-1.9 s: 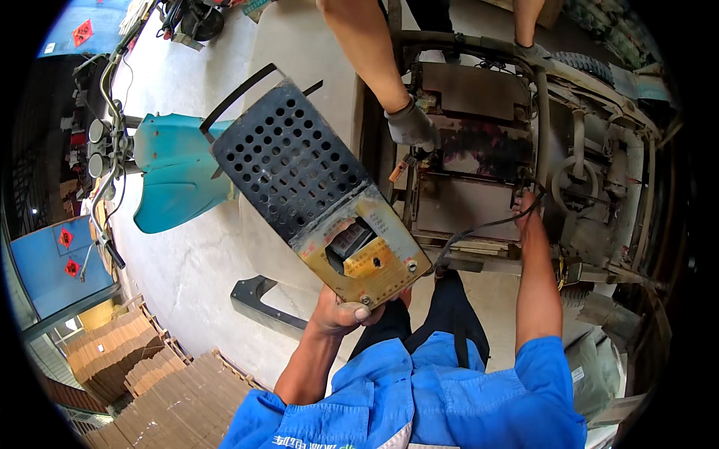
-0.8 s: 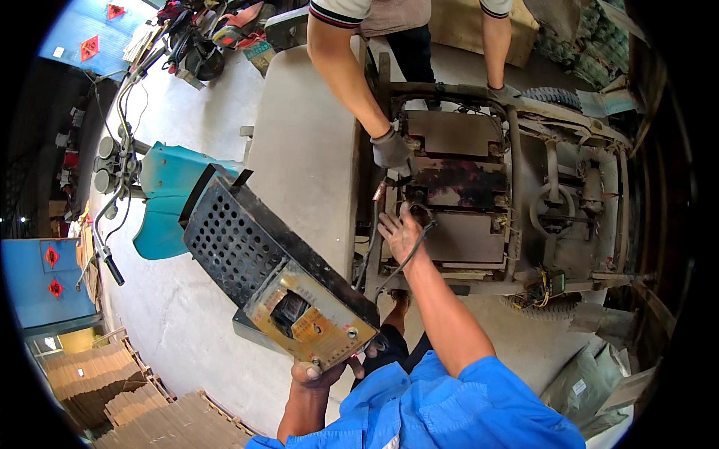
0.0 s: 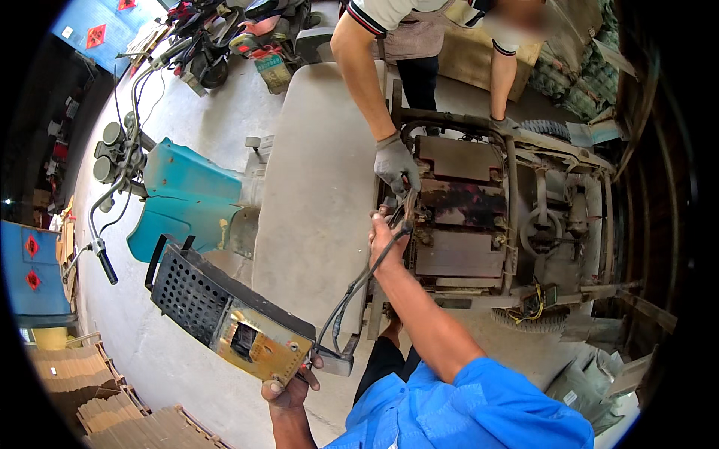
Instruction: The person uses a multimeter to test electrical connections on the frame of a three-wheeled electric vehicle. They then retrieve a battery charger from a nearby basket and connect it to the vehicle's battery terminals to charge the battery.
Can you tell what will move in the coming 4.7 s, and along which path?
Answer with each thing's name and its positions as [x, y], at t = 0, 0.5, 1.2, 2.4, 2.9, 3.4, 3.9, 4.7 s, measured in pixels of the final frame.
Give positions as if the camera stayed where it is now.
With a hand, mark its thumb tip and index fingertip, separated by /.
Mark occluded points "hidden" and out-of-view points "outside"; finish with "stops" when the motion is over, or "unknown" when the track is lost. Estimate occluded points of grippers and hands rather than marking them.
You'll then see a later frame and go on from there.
black and yellow battery load tester: [228, 312] [229, 256] [270, 221] [272, 234] stops
metal tester clamp with black cable: [393, 218] [348, 224] [325, 219] [326, 226] stops
digital multimeter: [544, 299] [544, 299] [544, 299] [544, 299] [536, 300] [536, 300] [537, 306] [463, 293]
left hand: [276, 386]/[288, 334] [259, 311]/[276, 283] [275, 263]/[294, 250] [258, 277]/[253, 278] [427, 307]/[429, 299] [509, 307]/[509, 294] [518, 315]/[517, 307] [447, 314]/[440, 303]
right hand: [377, 214]/[386, 211] [334, 232]/[343, 229] [343, 243]/[344, 227] [486, 287]/[497, 285] [529, 298]/[538, 291] [533, 302]/[540, 300] [543, 320]/[543, 321] [513, 315]/[511, 316]

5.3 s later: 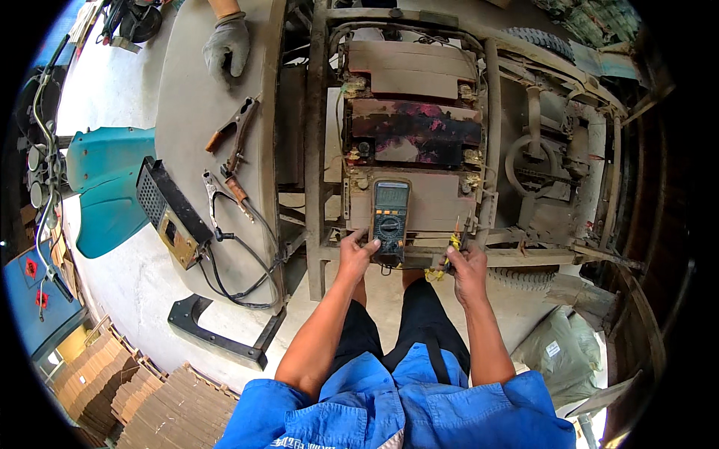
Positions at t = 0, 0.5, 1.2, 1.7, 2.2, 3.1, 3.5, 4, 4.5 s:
red test probe with yellow lead: [455, 236] [435, 225] [390, 224] [346, 195] [343, 190] [344, 188] stops
black test probe: [465, 236] [443, 223] [445, 223] [471, 204] [471, 201] stops
left hand: [378, 241]/[374, 229] [370, 235]/[363, 227] [391, 223]/[399, 228] [354, 201]/[353, 210] [351, 197]/[347, 199] stops
right hand: [450, 247]/[451, 246] [431, 236]/[432, 234] [442, 233]/[436, 238] [469, 209]/[474, 203] [469, 208]/[475, 199] [465, 206]/[469, 198] stops

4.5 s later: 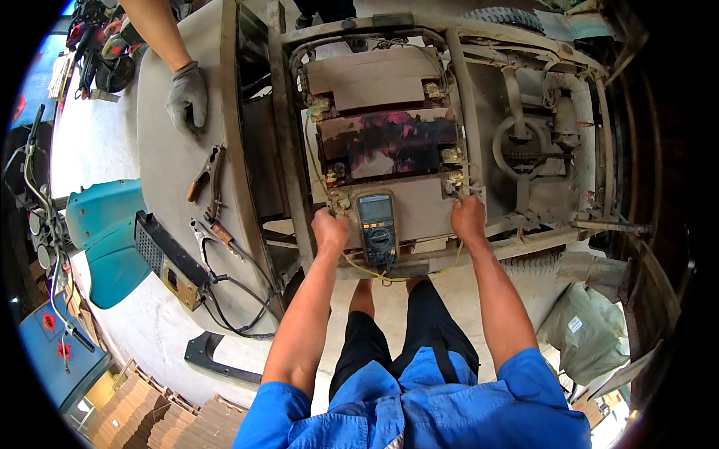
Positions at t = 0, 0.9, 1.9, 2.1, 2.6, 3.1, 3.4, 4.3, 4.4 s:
red test probe with yellow lead: [333, 208] [332, 206] [327, 198] [331, 182] [327, 180] [330, 174] stops
black test probe: [458, 196] [457, 194] [459, 182] [458, 172] [455, 167] stops
left hand: [342, 215]/[334, 218] [341, 216]/[334, 219] [336, 199]/[331, 205] [336, 187]/[331, 191] [330, 180]/[323, 182] [334, 177]/[325, 181] stops
right hand: [458, 202]/[458, 200] [453, 202]/[456, 201] [459, 188]/[463, 179] [457, 178]/[460, 169] [453, 171]/[456, 161] [451, 168]/[453, 162] [448, 168]/[451, 166] stops

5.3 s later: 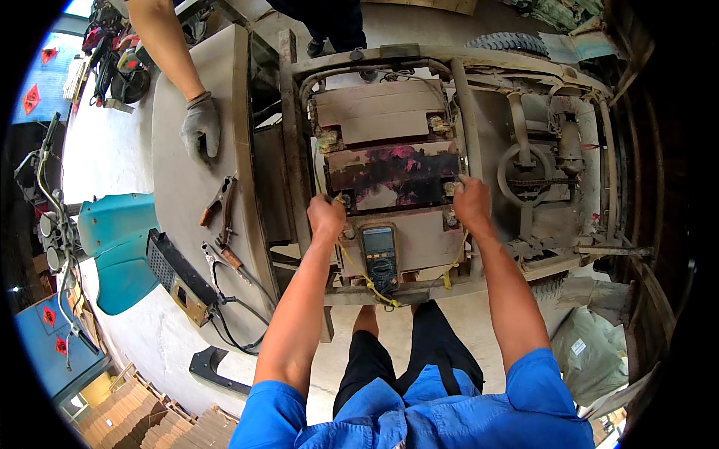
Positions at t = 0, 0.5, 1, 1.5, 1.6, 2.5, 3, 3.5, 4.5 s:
red test probe with yellow lead: [336, 201] [321, 154] [326, 151] [324, 149] [325, 147] [323, 139] [324, 138] [325, 137] [352, 201]
black test probe: [461, 183] [452, 137] [446, 126] [443, 124] [444, 124] [442, 122] [442, 124] [444, 124] [412, 210]
left hand: [336, 202]/[330, 202] [326, 154]/[324, 159] [328, 152]/[323, 159] [327, 148]/[320, 152] [328, 146]/[321, 152] [333, 143]/[320, 147] [331, 140]/[320, 144] [333, 137]/[326, 145] [353, 208]/[361, 206]
right hand: [456, 185]/[460, 180] [451, 138]/[453, 138] [446, 131]/[446, 132] [445, 134]/[446, 133] [445, 135]/[446, 133] [441, 131]/[443, 128] [440, 133]/[443, 129] [442, 135]/[445, 132] [395, 224]/[402, 211]

